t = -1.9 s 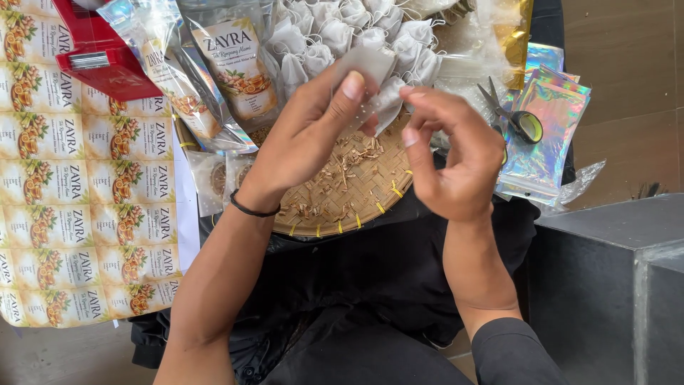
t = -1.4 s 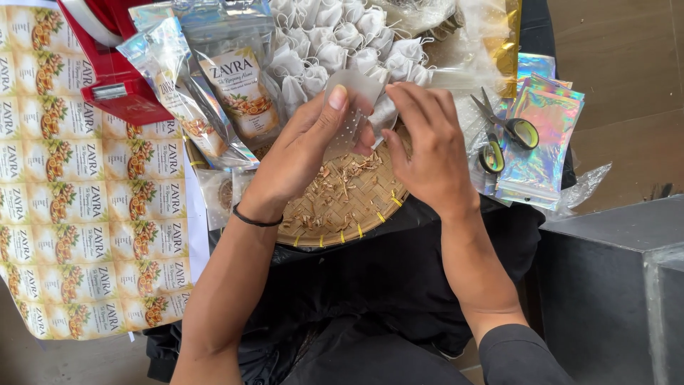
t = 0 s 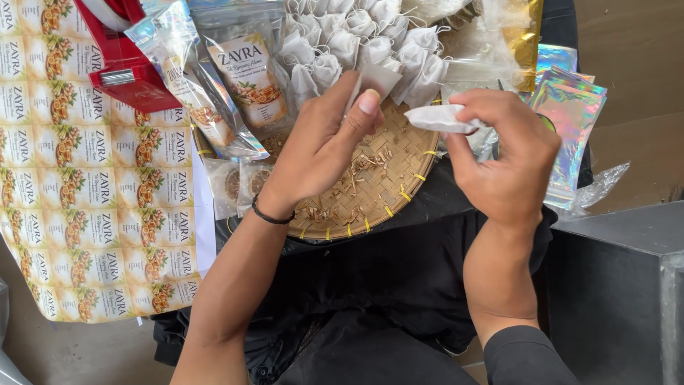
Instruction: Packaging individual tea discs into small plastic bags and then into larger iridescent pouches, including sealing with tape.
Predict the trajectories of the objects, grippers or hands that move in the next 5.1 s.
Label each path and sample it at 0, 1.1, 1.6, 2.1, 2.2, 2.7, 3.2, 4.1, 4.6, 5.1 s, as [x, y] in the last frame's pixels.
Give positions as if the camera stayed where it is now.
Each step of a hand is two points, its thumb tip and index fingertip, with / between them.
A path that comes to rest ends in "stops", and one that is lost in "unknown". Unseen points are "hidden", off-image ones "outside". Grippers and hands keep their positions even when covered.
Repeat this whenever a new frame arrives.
small clear plastic bag: [369, 94] [389, 123] [386, 128] [384, 130] [384, 131] [382, 130] [383, 126] stops
white tea bag with string: [440, 119] [444, 134] [412, 132] [404, 118] [402, 116] [397, 121] [386, 126] [385, 133] stops
left hand: [373, 99]/[380, 113] [383, 123]/[411, 131] [382, 121]/[415, 125] [373, 108]/[404, 130] [373, 108]/[403, 133] [388, 123]/[383, 150] [382, 120]/[399, 130] [382, 114]/[416, 119] [375, 110]/[396, 128] [376, 110]/[405, 108]
right hand: [447, 126]/[462, 118] [430, 154]/[467, 136] [410, 152]/[438, 136] [414, 131]/[427, 124] [412, 123]/[421, 113] [405, 132]/[386, 123] [403, 135]/[402, 115] [399, 133]/[396, 119] [384, 150]/[382, 121] [393, 147]/[408, 107]

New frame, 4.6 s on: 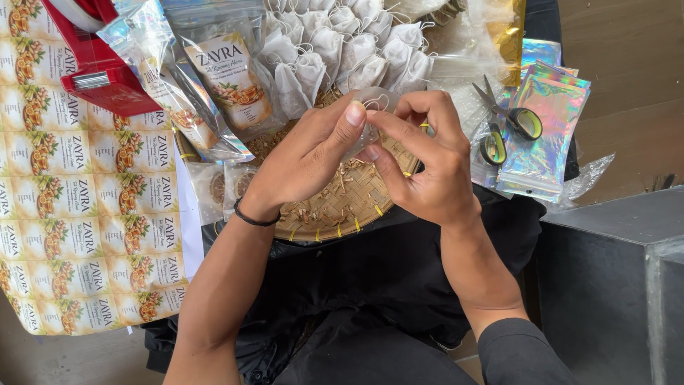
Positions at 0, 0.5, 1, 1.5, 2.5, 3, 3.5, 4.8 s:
small clear plastic bag: [366, 124] [367, 122] [364, 122] [362, 122] [347, 127] [349, 125] [364, 111] [341, 78]
white tea bag with string: [363, 136] [363, 135] [361, 140] [360, 137] [346, 141] [345, 139] [358, 123] [335, 95]
left hand: [357, 108]/[381, 125] [358, 108]/[388, 105] [356, 110]/[395, 109] [357, 107]/[395, 105] [337, 94]/[384, 117] [336, 96]/[384, 106] [376, 141]/[392, 112] [359, 108]/[373, 86]
right hand: [369, 148]/[366, 119] [378, 145]/[392, 104] [356, 163]/[355, 128] [361, 149]/[364, 118] [354, 149]/[360, 120] [357, 147]/[362, 137] [369, 135]/[370, 128] outside

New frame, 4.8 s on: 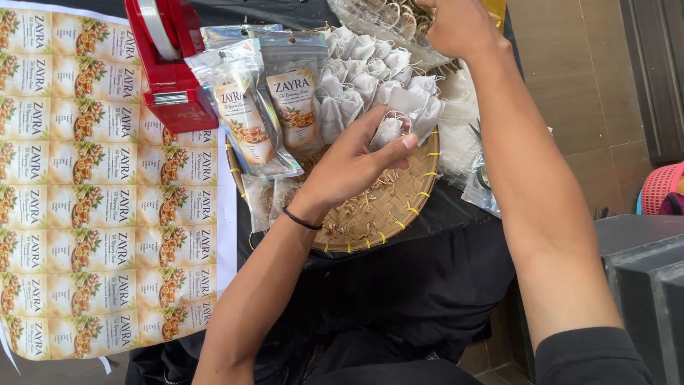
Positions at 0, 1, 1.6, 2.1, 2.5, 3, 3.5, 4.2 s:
small clear plastic bag: [395, 120] [397, 117] [382, 143] [387, 147] [382, 145] [390, 154] [383, 158] [360, 173]
white tea bag with string: [389, 132] [388, 129] [378, 155] [381, 160] [377, 160] [385, 170] [377, 172] [356, 185]
dried citrus slice: hidden [440, 7] [442, 106] [434, 140] [406, 149] [413, 139] [400, 142] [378, 155]
left hand: [412, 142]/[415, 128] [410, 136]/[414, 132] [380, 122]/[400, 134] [381, 116]/[402, 136] [370, 112]/[405, 135] [384, 137]/[413, 152] [385, 135]/[417, 150] [353, 141]/[391, 158]
right hand: [447, 29]/outside [453, 7]/[453, 10] [450, 111]/[448, 95] [446, 142]/[441, 132] [432, 149]/[410, 147] [440, 150]/[430, 142] [416, 150]/[404, 126] [401, 158]/[371, 141]

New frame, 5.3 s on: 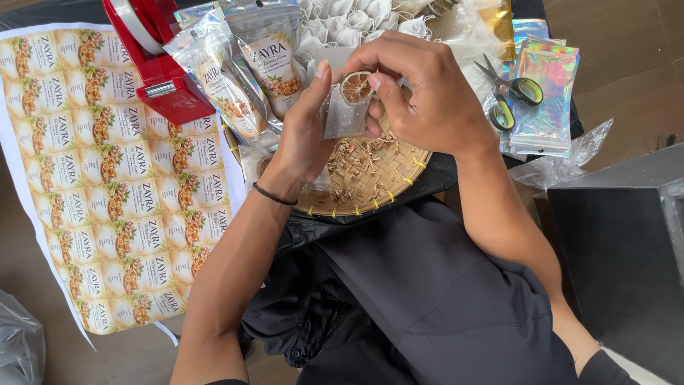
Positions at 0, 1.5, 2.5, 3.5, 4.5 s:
small clear plastic bag: [345, 101] [338, 96] stops
dried citrus slice: [357, 88] [342, 94] [336, 103] [337, 113] [337, 117]
left hand: [323, 65]/[376, 74] [306, 58]/[368, 68] [301, 59]/[357, 77] [303, 63]/[357, 83] [306, 62]/[364, 87]
right hand: [385, 84]/[352, 77] [361, 85]/[344, 79] [355, 93]/[340, 90] [349, 105]/[346, 95] [350, 110]/[339, 94]

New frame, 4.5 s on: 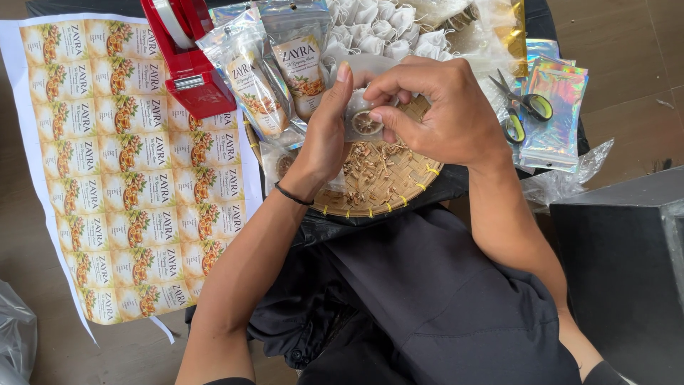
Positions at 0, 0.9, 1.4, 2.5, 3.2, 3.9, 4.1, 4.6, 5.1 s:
small clear plastic bag: [366, 105] [375, 84] [377, 80] [378, 87] [376, 85] [379, 89] stops
white tea bag with string: [363, 118] [373, 93] [374, 86] [373, 97] [376, 94] [381, 93] stops
dried citrus slice: [367, 122] [377, 104] [381, 92] [383, 109] [384, 108] [389, 109] [389, 110] hidden hidden
left hand: [344, 68]/[395, 95] [361, 79]/[389, 86] [384, 97]/[396, 83] [391, 105]/[397, 81] [385, 100]/[395, 80] [386, 99]/[395, 80] [388, 101]/[396, 80] [393, 106]/[398, 87] [390, 108]/[394, 89]
right hand: [380, 116]/[372, 100] [392, 96]/[386, 81] [396, 90]/[390, 68] [391, 98]/[386, 90] [392, 97]/[380, 79] [400, 86]/[388, 56] [399, 89]/[383, 58] [405, 105]/[375, 63] [395, 113]/[374, 61]

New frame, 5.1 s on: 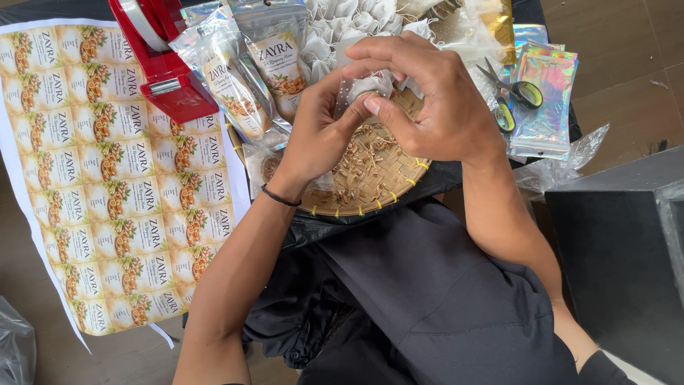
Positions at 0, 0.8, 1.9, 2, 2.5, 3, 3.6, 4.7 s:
small clear plastic bag: [363, 84] [363, 87] [362, 94] [362, 95] [367, 100] [370, 104] [371, 111] [374, 115]
white tea bag with string: [367, 87] [366, 90] [366, 105] [366, 105] [369, 114] [373, 116] [373, 120] [375, 124]
left hand: [374, 100]/[377, 80] [376, 102]/[381, 80] [364, 88]/[378, 87] [365, 85]/[378, 86] [368, 86]/[376, 82] [368, 91]/[377, 85] [365, 95]/[375, 82] [362, 101]/[365, 94]
right hand: [378, 106]/[352, 52] [377, 106]/[351, 52] [374, 85]/[384, 81] [375, 85]/[386, 83] [383, 84]/[388, 79] [383, 86]/[385, 88] [390, 94]/[385, 83] [389, 90]/[387, 81]

